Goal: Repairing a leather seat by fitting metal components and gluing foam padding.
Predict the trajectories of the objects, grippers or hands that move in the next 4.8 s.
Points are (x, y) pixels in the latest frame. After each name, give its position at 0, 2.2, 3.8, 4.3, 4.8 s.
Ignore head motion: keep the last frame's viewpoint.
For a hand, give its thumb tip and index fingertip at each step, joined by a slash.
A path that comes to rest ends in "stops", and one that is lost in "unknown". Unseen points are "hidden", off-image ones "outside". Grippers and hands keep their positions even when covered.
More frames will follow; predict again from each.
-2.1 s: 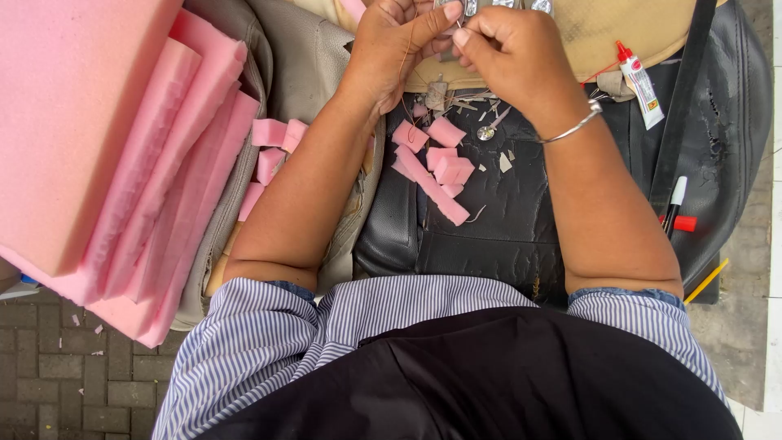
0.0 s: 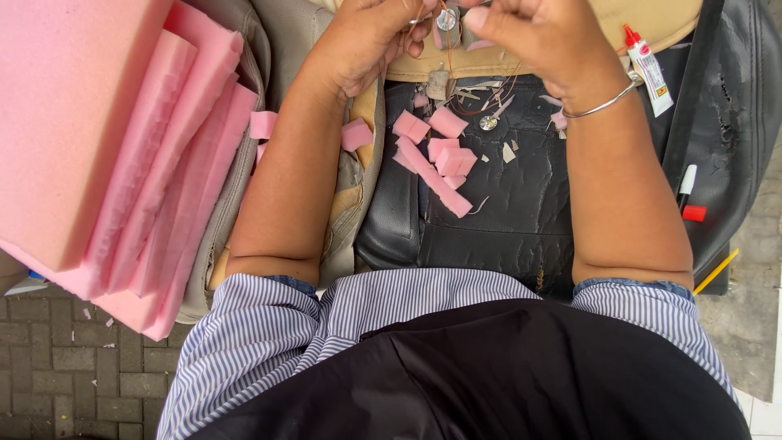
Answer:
round silver metal button: (489, 122) (489, 122) (487, 121) (488, 119) (474, 110)
left hand: (435, 2)/(429, 10) outside/(451, 15) (423, 124)/(446, 113) unknown
right hand: (463, 25)/(463, 12) (468, 6)/(505, 38) (493, 121)/(494, 105) (492, 131)/(498, 110) (479, 119)/(483, 103)

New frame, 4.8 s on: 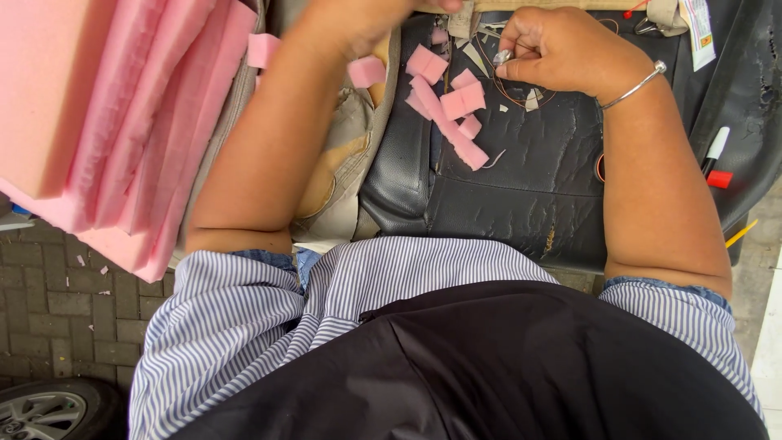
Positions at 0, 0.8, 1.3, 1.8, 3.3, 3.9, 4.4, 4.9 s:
round silver metal button: (502, 57) (521, 46) stops
white glue tube with red nozzle: (699, 29) (699, 30) (639, 14) outside outside outside (645, 3) (717, 23)
right hand: (505, 70)/(512, 51) outside unknown

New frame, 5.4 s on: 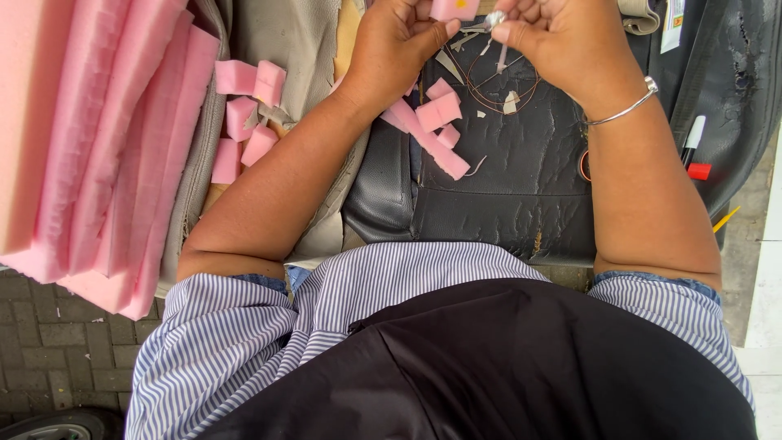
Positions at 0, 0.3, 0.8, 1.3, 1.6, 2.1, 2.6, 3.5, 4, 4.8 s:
pink foam cube: (455, 9) (454, 12) (454, 13) (462, 10) (462, 11) (459, 14) (464, 32) (453, 15) outside outside
round silver metal button: (495, 20) (478, 12) (471, 10) (479, 3) (480, 6) (472, 12) (476, 35) (465, 11) hidden hidden
left hand: (459, 25)/(452, 10) (464, 30)/(454, 21) (474, 40)/(465, 1) (465, 30)/(466, 2) (465, 31)/(466, 7) (471, 30)/(472, 1) (469, 44)/(475, 22) (465, 23)/(467, 4) outside outside
right hand: (497, 30)/(501, 15) (476, 18)/(491, 16) (479, 12)/(482, 22) (488, 1)/(504, 17) outside/(501, 11) (490, 0)/(501, 28) (482, 11)/(485, 25) (479, 6)/outside (614, 15)/(606, 9) (522, 69)/(518, 72)

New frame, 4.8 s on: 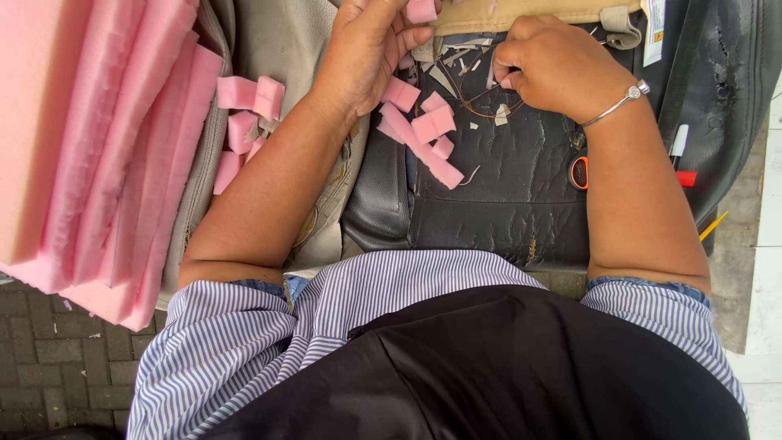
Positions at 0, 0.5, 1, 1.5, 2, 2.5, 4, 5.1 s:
pink foam cube: (422, 10) outside outside outside outside outside outside outside
needle with brown thread: (494, 88) (526, 26) outside outside outside outside outside outside
right hand: (513, 82)/(509, 84) (539, 28)/outside outside outside outside outside outside outside

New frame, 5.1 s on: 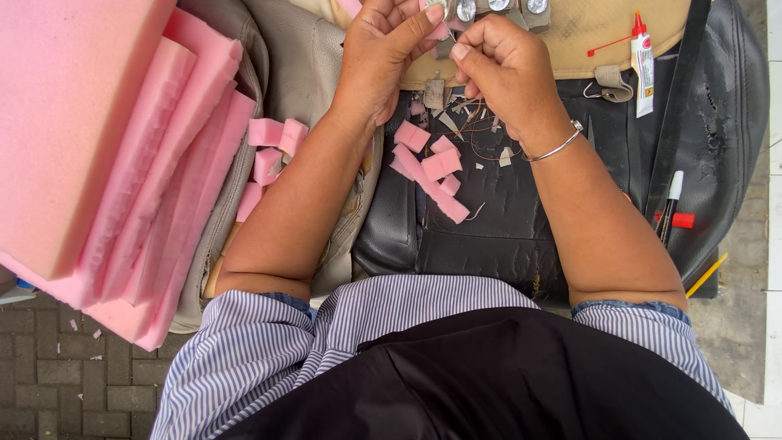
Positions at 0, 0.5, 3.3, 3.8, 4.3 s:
round silver metal button: (434, 7) (456, 21) hidden hidden hidden
left hand: (438, 12)/outside (452, 26)/(452, 7) (455, 52)/(456, 39) (455, 49)/(452, 32) (444, 18)/(439, 24)

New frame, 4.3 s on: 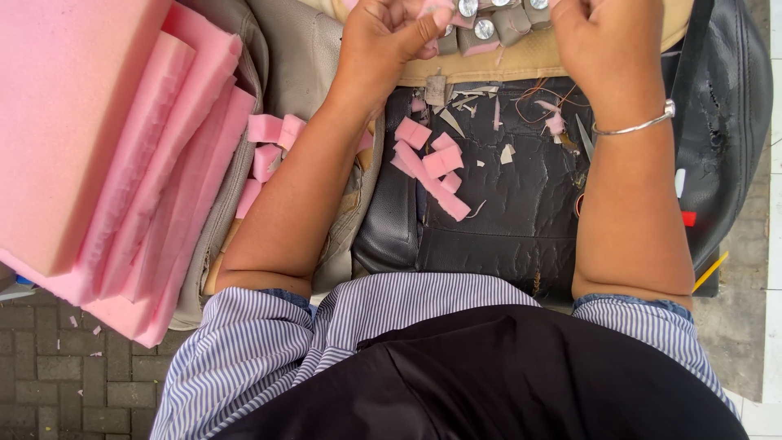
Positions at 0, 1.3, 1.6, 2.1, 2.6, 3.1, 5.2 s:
pink foam cube: (437, 13) (430, 32) (435, 34) (443, 25) (443, 23) (444, 22) (471, 69)
needle with brown thread: hidden (459, 25) (465, 25) (461, 26) (459, 23) (457, 22) (505, 24)
left hand: (447, 14)/(441, 19) outside/(431, 10) outside/(438, 10) (435, 5)/outside (439, 7)/outside (443, 5)/outside (483, 73)/(479, 58)
right hand: outside/(605, 20) (503, 38)/(493, 36) (501, 43)/(493, 37) (474, 43)/(475, 36) (461, 39)/(466, 33) (458, 33)/(465, 35) outside

